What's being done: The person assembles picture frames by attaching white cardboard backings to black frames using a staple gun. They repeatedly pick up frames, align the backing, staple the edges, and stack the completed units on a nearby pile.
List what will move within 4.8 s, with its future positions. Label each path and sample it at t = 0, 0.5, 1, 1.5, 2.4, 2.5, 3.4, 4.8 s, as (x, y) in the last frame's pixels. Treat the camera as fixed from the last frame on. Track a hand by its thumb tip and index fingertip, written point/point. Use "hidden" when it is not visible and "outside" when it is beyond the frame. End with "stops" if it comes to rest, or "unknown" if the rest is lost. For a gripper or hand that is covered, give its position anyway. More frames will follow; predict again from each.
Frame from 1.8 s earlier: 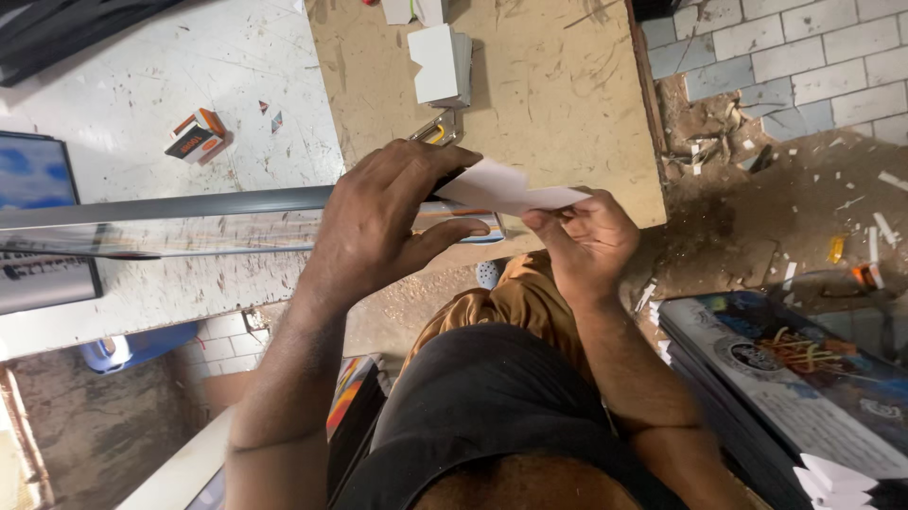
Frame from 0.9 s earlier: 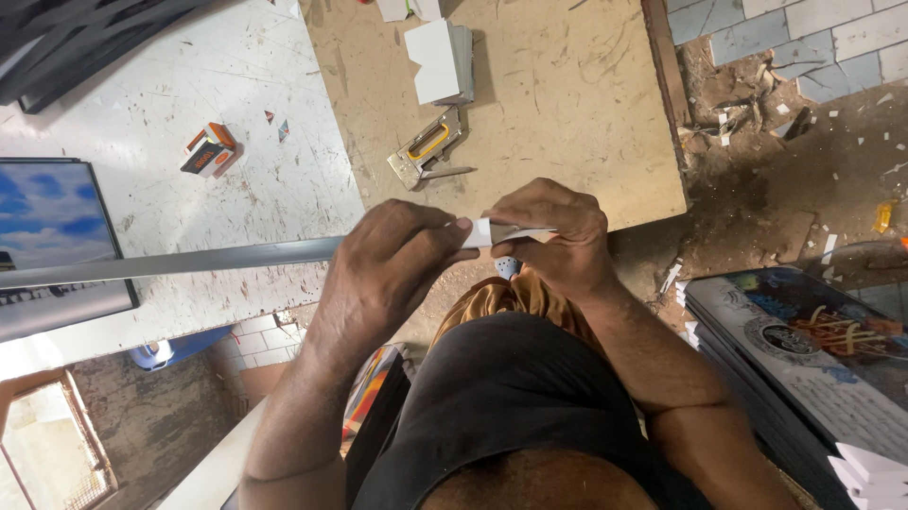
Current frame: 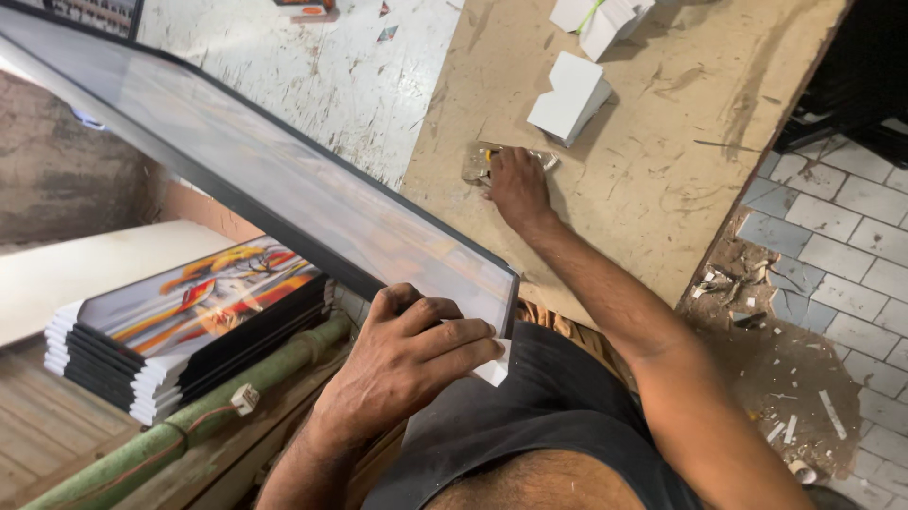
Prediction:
black-framed city bridge picture: (270, 184) (302, 186) (310, 192) (278, 195) (267, 212) (252, 181) (250, 222) (125, 211)
metal staple gun with yellow grip: (508, 164) (541, 265) (539, 334) (524, 191) (524, 201) stops
white notched cardboard corner piece: (494, 363) (499, 357) (498, 369) (492, 372) (502, 368) (526, 354) hidden hidden
white notched cardboard corner piece: (566, 95) (566, 95) (566, 95) (566, 95) (635, 177) (703, 206) (406, 180) (159, 203)
left hand: (471, 363)/(498, 345) (481, 362)/(494, 337) (483, 366)/(497, 340) (478, 381)/(486, 349) (260, 211)/(241, 188) (212, 173)/(188, 144) (216, 182)/(198, 149) (161, 218)/(152, 181)
right hand: (483, 195)/(497, 164) (547, 291)/(543, 285) (556, 354)/(562, 319) (496, 226)/(511, 191) (667, 209)/(668, 204) (727, 261)/(729, 254) (419, 227)/(431, 228) (183, 195)/(202, 193)

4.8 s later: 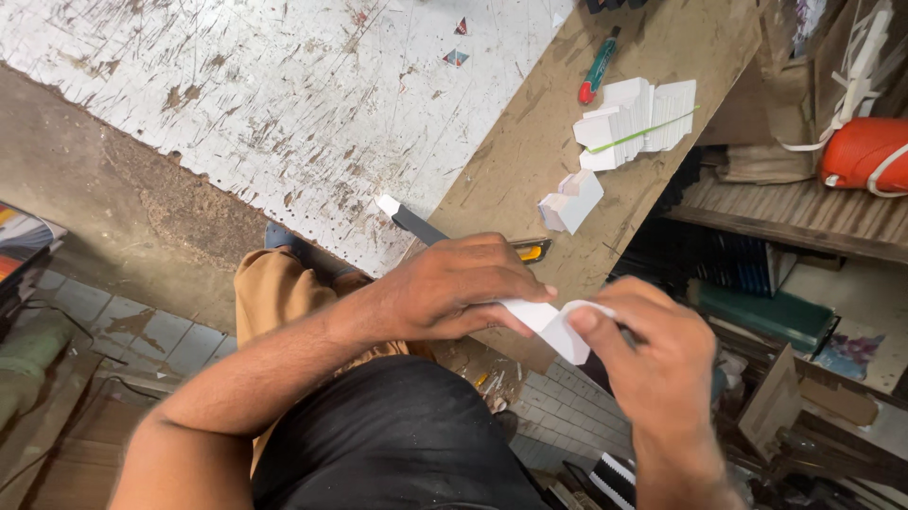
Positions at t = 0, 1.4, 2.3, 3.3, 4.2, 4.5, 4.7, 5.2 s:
black-framed city bridge picture: (603, 361) (547, 380) (538, 361) (562, 349) (580, 433) (540, 422) (524, 407) (495, 439)
metal staple gun with yellow grip: (529, 252) (516, 326) (500, 228) (553, 245) stops
white notched cardboard corner piece: (556, 323) (495, 420) (499, 420) (592, 341) (700, 413) (655, 405) (614, 419) (572, 485)
left hand: (519, 333)/(552, 288) (452, 411)/(473, 396) (452, 411)/(470, 391) (470, 236)/(467, 215) (635, 446)/(638, 448) (605, 444)/(606, 451) (604, 442)/(622, 439) (576, 380)/(588, 365)
right hand: (569, 310)/(573, 304) (540, 351)/(539, 351) (501, 256)/(518, 239) (660, 419)/(673, 421) (637, 504)/(655, 497) (573, 455)/(575, 453) (552, 457)/(546, 461) (517, 474)/(512, 478)

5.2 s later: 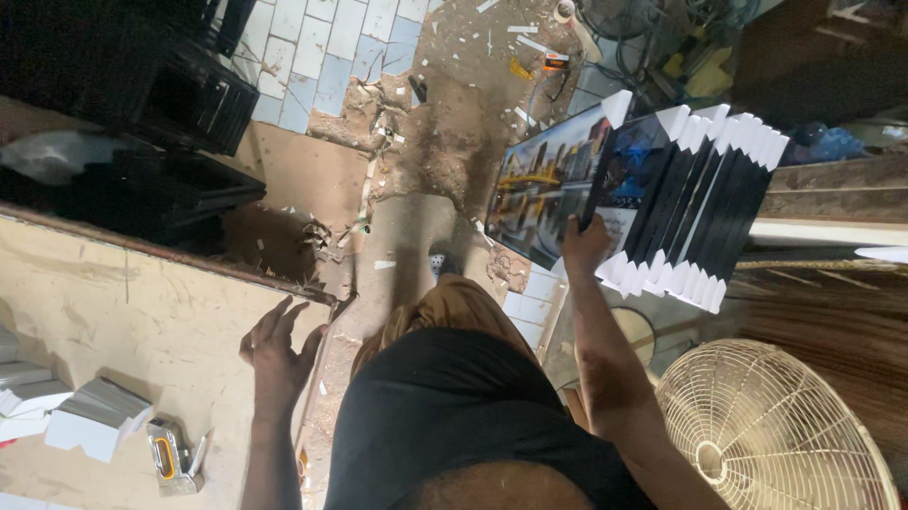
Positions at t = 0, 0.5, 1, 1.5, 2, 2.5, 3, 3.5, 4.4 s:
black-framed city bridge picture: (550, 191) (565, 189) (602, 203) hidden hidden hidden (601, 164) stops
black-framed red sunset picture: hidden hidden hidden outside outside outside (77, 502) outside outside
white notched cardboard corner piece: (616, 108) (645, 119) hidden hidden hidden hidden hidden hidden hidden
white notched cardboard corner piece: (82, 433) (82, 433) (82, 433) (82, 433) (82, 433) (82, 433) (82, 433) (82, 433) (107, 320)
left hand: (323, 332)/(304, 306) (303, 344)/(283, 324) (225, 430)/(211, 423) outside/(137, 509) outside outside outside outside outside
right hand: (572, 214)/(579, 219) (592, 216)/(610, 213) (434, 230)/(435, 222) (11, 406)/(21, 389) outside (48, 334)/(73, 327) (219, 356)/(237, 324) (214, 500)/(224, 460) (146, 342)/(128, 335)

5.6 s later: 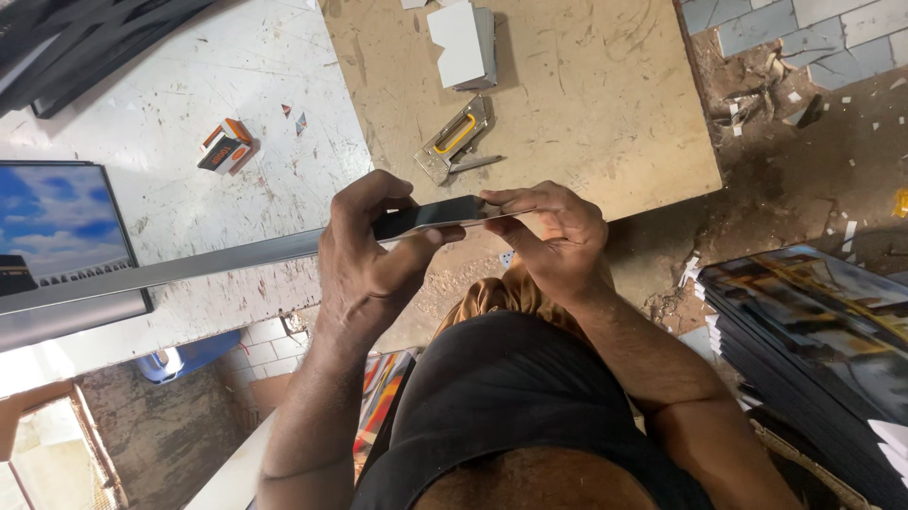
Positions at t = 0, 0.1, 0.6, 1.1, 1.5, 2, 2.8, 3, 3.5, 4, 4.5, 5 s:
black-framed red sunset picture: (213, 262) (215, 264) (203, 287) (208, 276) (217, 251) (225, 254) (224, 259) (216, 261) (187, 304) (183, 285) (293, 308) (159, 372)
metal staple gun with yellow grip: (455, 142) (455, 142) (455, 142) (455, 142) (472, 155) (495, 223) (468, 204) (463, 161) (456, 167) stops
white notched cardboard corner piece: (490, 217) (452, 206) (471, 230) (480, 260) (496, 280) (500, 282) (502, 280) (499, 288) (485, 298) (515, 246) (402, 299) (265, 363)
white notched cardboard corner piece: (457, 44) (457, 44) (457, 44) (457, 44) (457, 44) (457, 44) (457, 44) (457, 44) (444, 69) (613, 35) (363, 175) (152, 370)
left hand: (449, 229)/(431, 224) (454, 239)/(444, 220) (466, 258)/(448, 234) (465, 287)/(470, 242) (485, 289)/(484, 256) (487, 290)/(473, 259) (486, 286)/(470, 256) (486, 305)/(466, 266) (457, 323)/(437, 288) (163, 288)/(131, 281) (256, 301)/(249, 288) (191, 364)/(141, 346)
right hand: (493, 224)/(505, 208) (496, 223)/(508, 204) (489, 212)/(485, 214) (443, 227)/(460, 228) (463, 186)/(461, 155) (522, 218)/(506, 213) (476, 214)/(478, 197) (454, 205)/(445, 172) (468, 99)/(467, 96) (706, 73)/(692, 62) (413, 201)/(418, 198) (162, 369)/(150, 358)

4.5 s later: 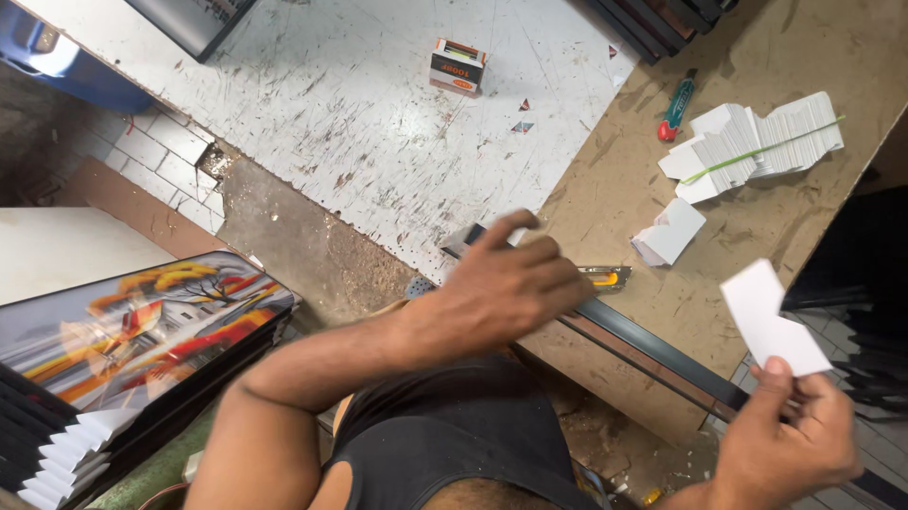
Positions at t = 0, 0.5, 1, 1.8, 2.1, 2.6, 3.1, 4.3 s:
black-framed red sunset picture: (645, 354) (482, 282) (389, 244) (405, 305) (422, 302) (422, 318) (424, 317) (467, 323)
metal staple gun with yellow grip: (604, 279) (604, 279) (604, 279) (604, 279) (577, 281) (581, 302) (502, 407) (587, 267)
white notched cardboard corner piece: (667, 403) (573, 364) (420, 302) hidden hidden hidden hidden hidden
white notched cardboard corner piece: (770, 323) (474, 272) (403, 242) (395, 308) (339, 324) (324, 343) (332, 350) (354, 320)
left hand: (559, 291)/(589, 287) (433, 271)/(417, 211) (395, 247)/(347, 218) (373, 313)/(390, 279) (346, 341)/(370, 322) (331, 353)/(361, 347) (342, 361)/(370, 342) (370, 325)/(387, 314)
right hand: (771, 367)/(781, 371) (484, 281)/(512, 273) (411, 250)/(420, 243) (420, 288)/(418, 313) (530, 254)/(552, 249) (545, 296)/(555, 286) (414, 365)/(464, 392) (555, 289)/(573, 260)

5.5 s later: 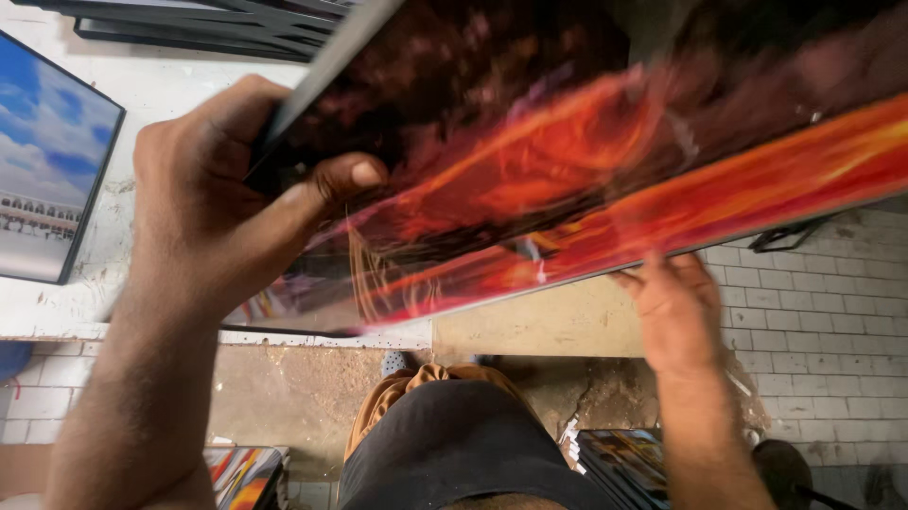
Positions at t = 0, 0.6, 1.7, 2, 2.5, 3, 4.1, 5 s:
black-framed red sunset picture: (553, 163) (363, 283) (501, 222) (573, 201) (592, 207) (588, 222) (473, 252) (450, 266)
metal staple gun with yellow grip: hidden (518, 240) (518, 240) (518, 240) (518, 240) (518, 240) (506, 252) (620, 317)
white notched cardboard corner piece: (537, 191) (537, 191) (613, 208) (639, 266) (639, 264) (627, 268) (623, 344) (626, 356)
left hand: (369, 173)/(333, 144) (357, 279)/(353, 262) (656, 289)/(663, 260) (688, 274)/(687, 219) (669, 253)/(681, 233) (666, 266)/(674, 247) (641, 345)/(647, 315) (631, 344)/(629, 328)
right hand: (661, 259)/(656, 256) (571, 332)/(568, 335) (672, 221)/(664, 219) (686, 277)/(694, 265) (660, 265)/(677, 252) (660, 280)/(677, 250) (505, 281)/(507, 250) (657, 320)/(625, 303)

